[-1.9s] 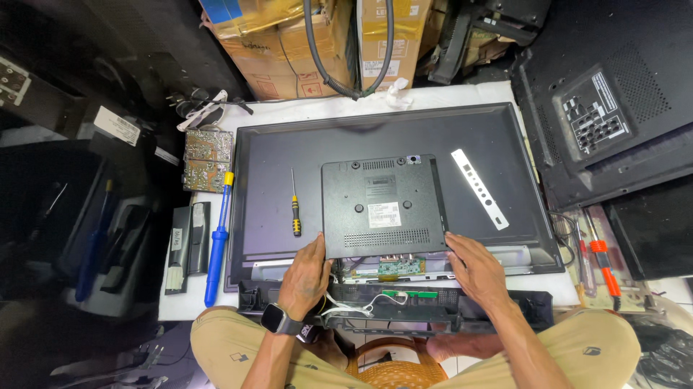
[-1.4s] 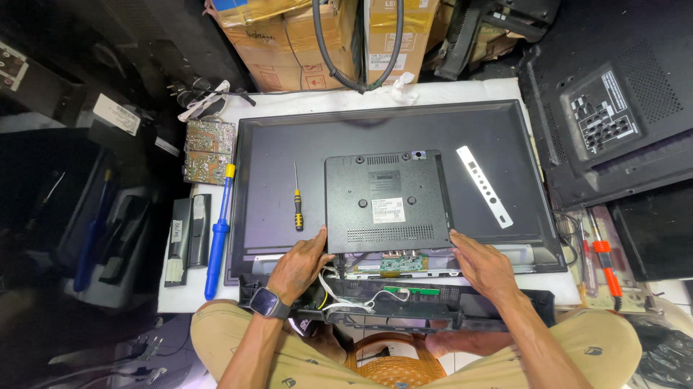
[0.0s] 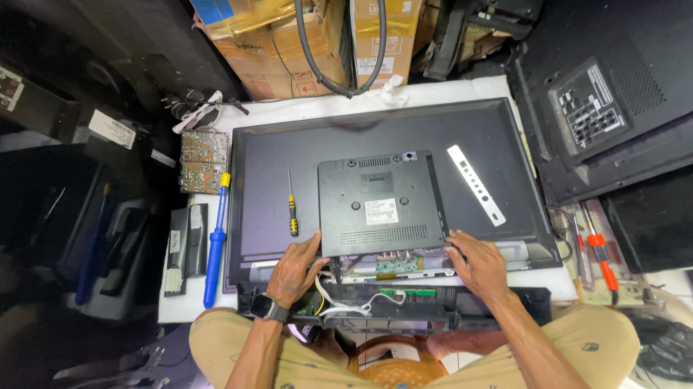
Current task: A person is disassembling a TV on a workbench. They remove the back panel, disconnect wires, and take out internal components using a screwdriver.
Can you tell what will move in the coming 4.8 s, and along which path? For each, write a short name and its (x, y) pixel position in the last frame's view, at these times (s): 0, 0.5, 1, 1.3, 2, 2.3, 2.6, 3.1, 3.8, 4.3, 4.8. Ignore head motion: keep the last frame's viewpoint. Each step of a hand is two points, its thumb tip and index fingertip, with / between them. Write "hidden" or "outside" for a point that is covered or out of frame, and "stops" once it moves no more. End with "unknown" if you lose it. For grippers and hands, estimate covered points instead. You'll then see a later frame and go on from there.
yellow and black screwdriver: (292, 207) (292, 207) (292, 207) (292, 207) (292, 207) (292, 207) (273, 178) (340, 159) (308, 146) (303, 144) (284, 156)
left hand: (326, 259)/(320, 233) (329, 251)/(314, 229) (344, 265)/(317, 214) (341, 261)/(317, 214) (340, 260)/(318, 213) (321, 234)/(308, 196) (277, 183)/(264, 172) (340, 168)/(341, 172) (304, 160)/(314, 164) (301, 158)/(312, 165) (280, 166)/(290, 169)
right hand: (450, 248)/(447, 242) (442, 250)/(448, 230) (439, 250)/(440, 215) (438, 249)/(441, 221) (438, 246)/(441, 224) (437, 251)/(440, 225) (437, 249)/(440, 218) (427, 162)/(432, 147) (449, 151)/(435, 144) (435, 149)/(425, 132) (448, 167)/(441, 155)

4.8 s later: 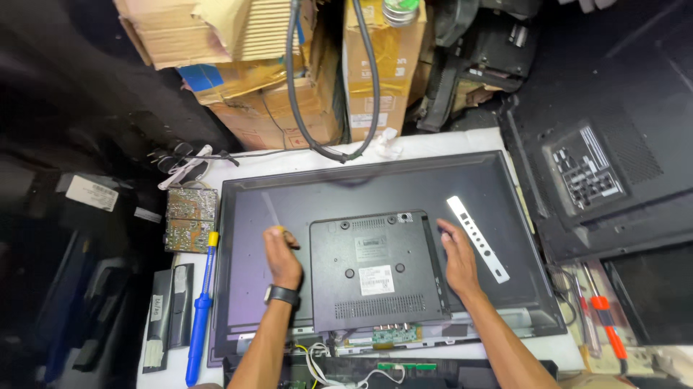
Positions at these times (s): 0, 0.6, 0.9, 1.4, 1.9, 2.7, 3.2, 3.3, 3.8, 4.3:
black vented back cover: (375, 270) (383, 271) (388, 277) (341, 258) (290, 219) (389, 174) stops
yellow and black screwdriver: (276, 228) (300, 227) (295, 230) (236, 234) (179, 252) (278, 295) (265, 384) outside outside outside
white cable bundle: (330, 378) (330, 378) (330, 378) (330, 378) (330, 378) (330, 378) (330, 378) (330, 378) outside outside
left hand: (271, 233)/(282, 235) (294, 221)/(306, 223) (292, 219)/(304, 220) (241, 217)/(254, 216) (197, 236)/(216, 238) (290, 278)/(300, 288) (319, 351)/(292, 335) (330, 363)/(303, 360) (311, 376)/(296, 376) (317, 380)/(301, 381)
right hand: (446, 238)/(439, 223) (449, 241)/(438, 221) (471, 243)/(455, 224) (418, 208)/(410, 211) (358, 183)/(365, 179) (436, 150)/(444, 149) (402, 365)/(398, 321) outside/(401, 354) outside/(403, 375) outside/(408, 385)

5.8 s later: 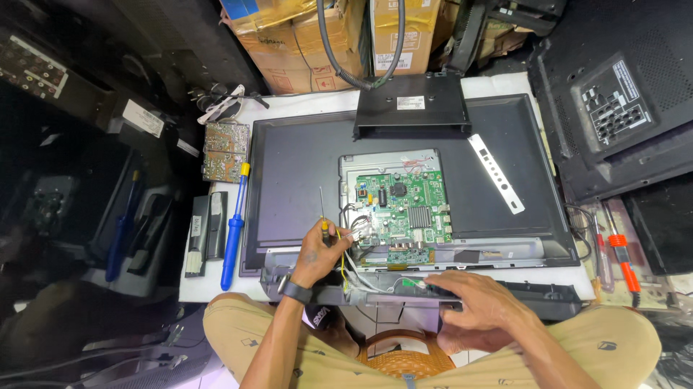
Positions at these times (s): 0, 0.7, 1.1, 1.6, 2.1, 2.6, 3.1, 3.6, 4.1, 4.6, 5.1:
yellow and black screwdriver: (324, 224) (334, 215) (323, 224) (341, 253) (341, 260) (325, 233) (300, 210) (303, 195) (318, 197) (314, 202) (314, 202)
long black TV speaker housing: (414, 292) (416, 280) (414, 262) (413, 265) (412, 266) (413, 281) stops
white cable bundle: (355, 270) (357, 240) (363, 232) (363, 232) (363, 232) (363, 232) (363, 232) (363, 232) (363, 232) (363, 229) (371, 226)
thin yellow wire: (342, 254) (348, 235) (346, 228) stops
left hand: (349, 237)/(332, 236) (353, 225)/(337, 228) (342, 238)/(327, 235) (356, 281)/(337, 260) (356, 285)/(337, 267) (353, 242)/(327, 248) (304, 214)/(298, 213) (304, 199)/(302, 192) (321, 203)/(316, 189) (360, 230)/(355, 223) (366, 224)/(363, 221)
right hand: (450, 313)/(425, 280) (443, 280)/(441, 266) (441, 253)/(445, 238) (436, 254)/(442, 238) (454, 264)/(455, 248) (456, 276)/(459, 269) (453, 274)/(457, 261) stops

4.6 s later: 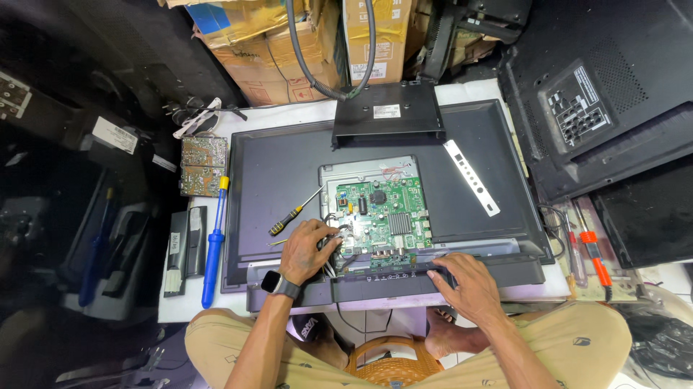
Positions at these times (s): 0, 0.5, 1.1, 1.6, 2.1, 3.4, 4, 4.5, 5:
white cable bundle: (342, 239) (349, 237) (374, 244) (376, 239) (380, 241) (374, 243) (375, 241) (374, 240) (354, 232)
left hand: (340, 240)/(335, 233) (345, 234)/(342, 231) (376, 242)/(372, 243) (371, 247)/(370, 244) (372, 244)/(372, 239) (369, 243)/(368, 241) (371, 243)/(368, 240) (371, 244)/(369, 240) (355, 244)/(355, 225)
right hand: (432, 276)/(434, 265) (432, 277)/(434, 265) (433, 276)/(433, 265) (408, 260)/(406, 248) (389, 242)/(389, 242) (388, 242)/(388, 243) (390, 241)/(387, 243) stops

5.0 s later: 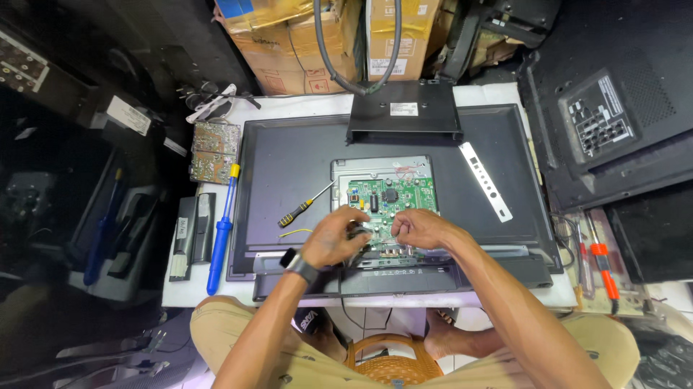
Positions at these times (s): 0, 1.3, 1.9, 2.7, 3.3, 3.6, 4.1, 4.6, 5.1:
white cable bundle: (367, 230) (367, 240) (365, 245) (367, 243) (368, 244) (370, 244) (368, 242) (357, 243) (349, 251)
left hand: (366, 242)/(368, 224) (369, 235)/(368, 237) (368, 235)/(367, 229) (370, 239)/(369, 235) (370, 240)/(369, 236) (371, 239)/(370, 236) (372, 239)/(369, 234) (363, 245)/(355, 236) (344, 248)/(340, 240)

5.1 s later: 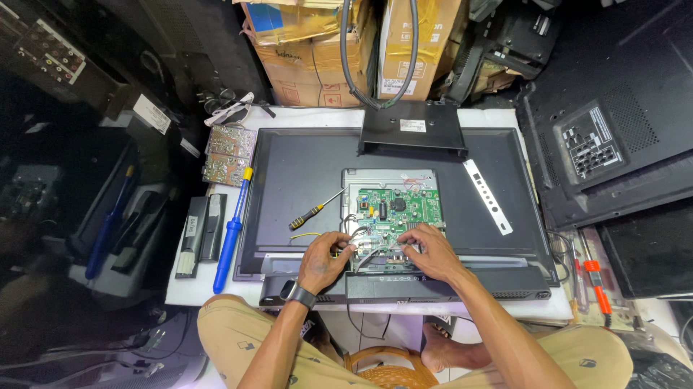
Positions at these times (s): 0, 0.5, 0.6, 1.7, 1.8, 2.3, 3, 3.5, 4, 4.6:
long black TV speaker housing: (405, 287) (405, 287) (405, 287) (405, 287) (405, 287) (406, 290) (407, 304) (411, 307) (414, 299) (406, 291)
left hand: (354, 249)/(349, 242) (353, 249)/(348, 240) (354, 250)/(349, 240) (349, 247)/(349, 236) (347, 246)/(347, 235) (350, 251)/(345, 240) (357, 326)/(342, 285) (355, 323)/(330, 281) (357, 303)/(339, 275) (375, 338)/(358, 310)
right hand: (404, 250)/(401, 243) (409, 258)/(403, 246) (420, 259)/(422, 235) (446, 251)/(447, 240) (446, 251)/(447, 241) (433, 274)/(436, 257) (443, 302)/(445, 292) (446, 309)/(449, 307) (450, 297)/(455, 288) (459, 287)/(461, 274)

